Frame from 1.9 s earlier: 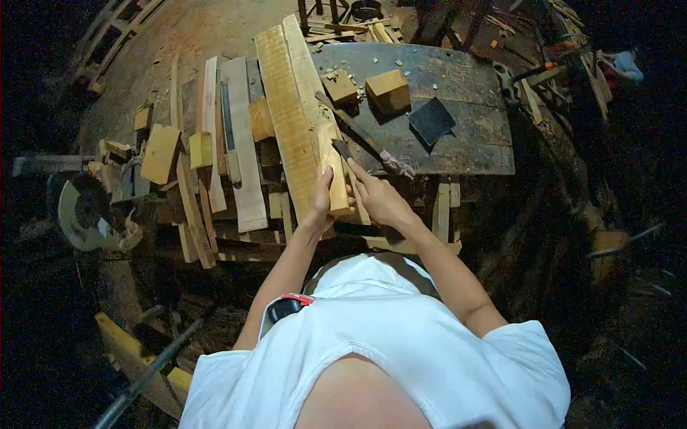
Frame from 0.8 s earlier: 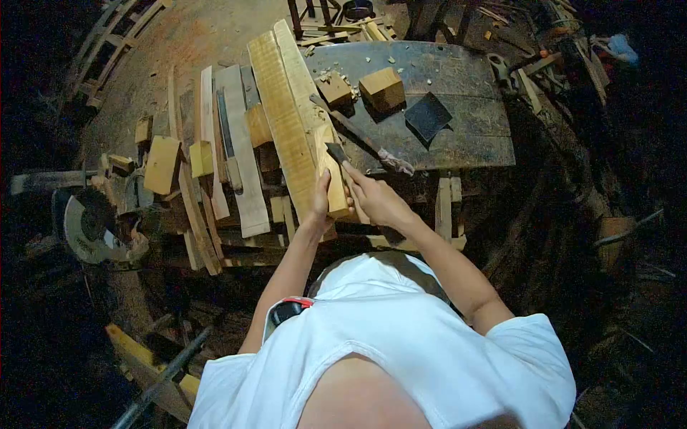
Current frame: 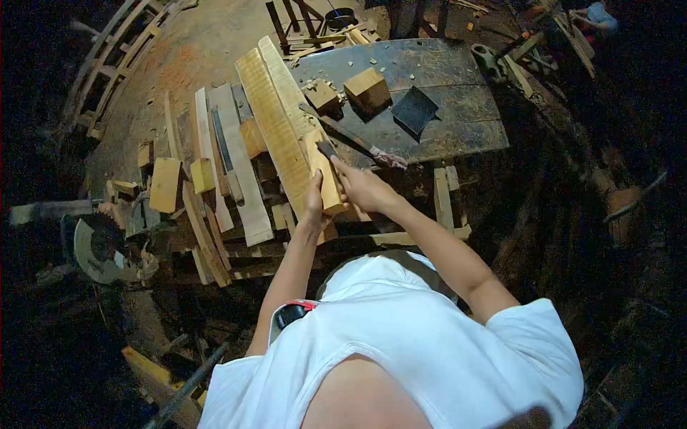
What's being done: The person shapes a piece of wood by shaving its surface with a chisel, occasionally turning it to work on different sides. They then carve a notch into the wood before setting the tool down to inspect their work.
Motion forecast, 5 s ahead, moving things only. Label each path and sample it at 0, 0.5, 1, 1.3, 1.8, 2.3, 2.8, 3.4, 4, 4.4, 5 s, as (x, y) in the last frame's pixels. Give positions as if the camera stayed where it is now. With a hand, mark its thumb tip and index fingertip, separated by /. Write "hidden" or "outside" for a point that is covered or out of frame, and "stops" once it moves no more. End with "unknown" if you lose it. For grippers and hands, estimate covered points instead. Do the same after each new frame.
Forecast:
wide chisel with wooden handle: (346, 175) (343, 161) (344, 170) (344, 164) (346, 180) (343, 167) (340, 155) (343, 182) (339, 168) (338, 169) (344, 184)
right hand: (340, 180)/(335, 157) (336, 158)/(331, 139) (337, 177)/(328, 153) (336, 165)/(333, 145) (341, 185)/(338, 164) (337, 166)/(330, 148) (330, 148)/(326, 128) (339, 185)/(332, 166) (335, 170)/(330, 153) (334, 169)/(328, 150) (339, 182)/(334, 161)

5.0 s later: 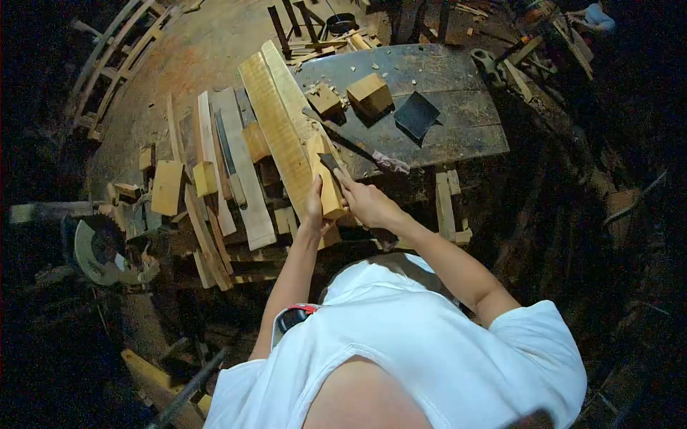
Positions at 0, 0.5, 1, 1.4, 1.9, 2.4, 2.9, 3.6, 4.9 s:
wide chisel with wooden handle: (348, 188) (347, 172) (344, 161) (344, 163) (346, 173) (344, 173) (342, 169) (348, 175) (342, 164)
right hand: (343, 186)/(338, 165) (343, 175)/(339, 155) (336, 158)/(332, 138) (337, 164)/(333, 144) (341, 174)/(336, 157) (340, 174)/(333, 155) (335, 169)/(332, 150) (341, 176)/(335, 155) (332, 163)/(329, 146)

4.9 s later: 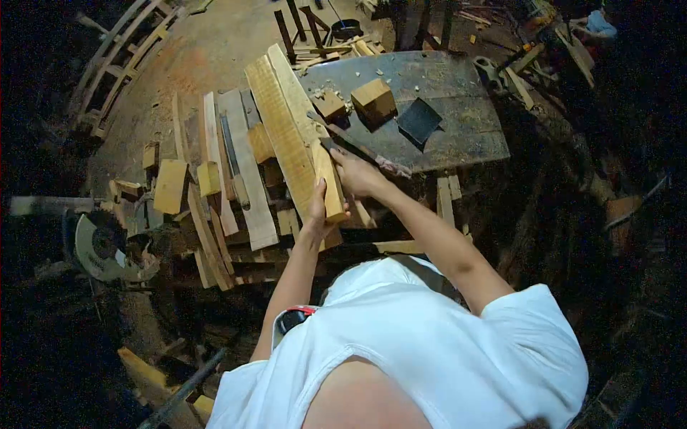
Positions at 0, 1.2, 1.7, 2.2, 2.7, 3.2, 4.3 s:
short pale wooden block: (327, 181) (352, 211) (347, 182) (340, 183) (311, 166) (311, 169) (312, 214)
wide chisel with wooden handle: (346, 167) (397, 169) (415, 196) (374, 228) (362, 227) (345, 208) (358, 149)
left hand: (321, 177)/(338, 185) (330, 211)/(355, 225) (282, 190)/(324, 181) (324, 169)/(359, 190) (306, 156)/(323, 166) (301, 161)/(321, 169) (296, 213)/(317, 219)
right hand: (336, 165)/(333, 149) (389, 155)/(381, 164) (414, 188)/(399, 190) (349, 234)/(359, 219) (347, 228)/(354, 214) (333, 209)/(342, 186) (340, 161)/(343, 142)

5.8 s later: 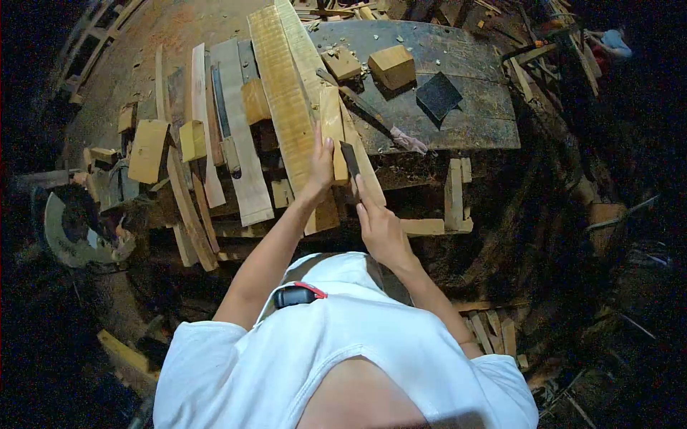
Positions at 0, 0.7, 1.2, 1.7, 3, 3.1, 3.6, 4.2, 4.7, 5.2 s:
wide chisel with wooden handle: (361, 191) (359, 176) (358, 190) (361, 165) (360, 188) (361, 181) (359, 157) (358, 182) (355, 156) (352, 130)
left hand: (326, 133)/(320, 119) (328, 133)/(325, 121) (320, 132)/(322, 120) (327, 145)/(323, 127) (325, 144)/(321, 129) (330, 148)/(327, 133) (334, 150)/(335, 140) (331, 147)/(333, 135) stops
right hand: (360, 208)/(364, 175) (359, 189)/(359, 157) (357, 202)/(355, 170) (361, 171)/(358, 148) (356, 193)/(357, 164) (359, 188)/(358, 162) (358, 157)/(358, 135) (357, 192)/(357, 162) (352, 165)/(353, 139) (344, 122)/(346, 106)

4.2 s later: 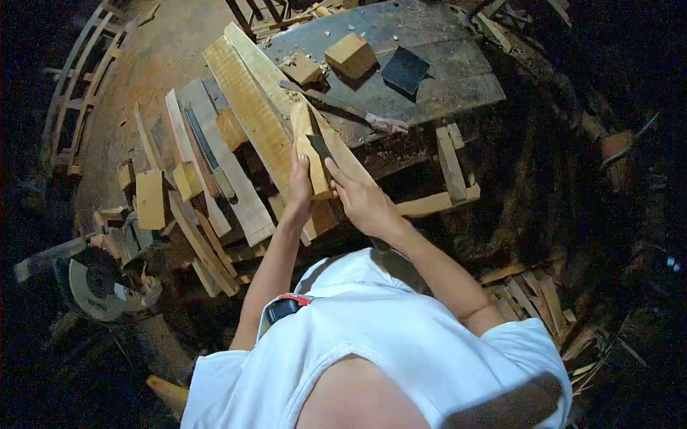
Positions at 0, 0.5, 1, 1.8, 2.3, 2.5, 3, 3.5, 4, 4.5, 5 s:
short pale wooden block: (309, 150) (310, 150) (307, 150) (313, 208) (308, 204) (329, 209) (305, 160) (312, 137) stops
wide chisel with wooden handle: (338, 178) (330, 154) (324, 129) (364, 147) (386, 156) (390, 144) (371, 172) (349, 186) (352, 196) (352, 200) (336, 166)
left hand: (305, 152)/(306, 140) (303, 153)/(307, 142) (300, 153)/(303, 143) (274, 209)/(313, 209) (224, 209)/(289, 184) (287, 248)/(317, 205) (297, 165)/(326, 171) (308, 149)/(302, 134) (309, 145)/(299, 133) (311, 149)/(303, 135) (310, 153)/(305, 136)
right hand: (340, 187)/(332, 159) (329, 162)/(324, 138) (313, 125)/(312, 108) (358, 143)/(349, 135) (381, 162)/(370, 138) (383, 142)/(373, 126) (360, 174)/(366, 151) (351, 197)/(348, 169) (353, 208)/(346, 180) (352, 211)/(345, 185) (337, 176)/(333, 152)

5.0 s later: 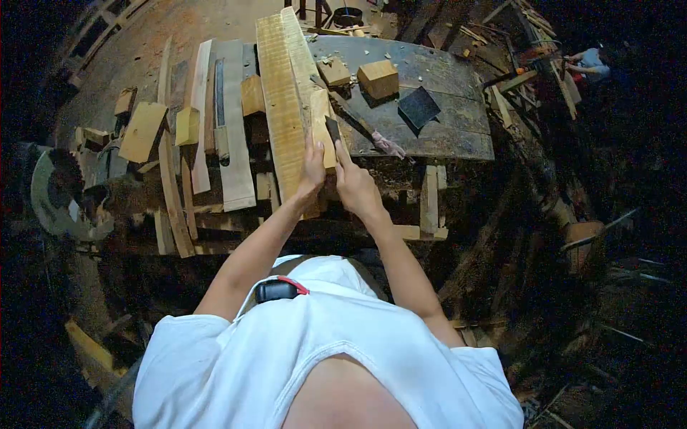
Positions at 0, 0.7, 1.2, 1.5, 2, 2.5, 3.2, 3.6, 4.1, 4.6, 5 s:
short pale wooden block: (322, 131) (318, 131) (317, 131) (317, 131) (317, 133) (313, 130) (310, 128) (316, 148) (332, 142) (316, 149) (317, 150)
wide chisel with wooden handle: (342, 159) (339, 174) (336, 163) (336, 167) (336, 175) (330, 173) (329, 196) (369, 142) (380, 175) (359, 172) (338, 182)
right hand: (341, 167)/(344, 147) (338, 185)/(340, 160) (337, 173)/(335, 147) (336, 174)/(336, 148) (338, 189)/(335, 162) (331, 190)/(329, 160) (331, 211)/(325, 180) (353, 138)/(368, 124) (367, 178)/(381, 150) (355, 177)/(361, 157) (343, 200)/(340, 173)

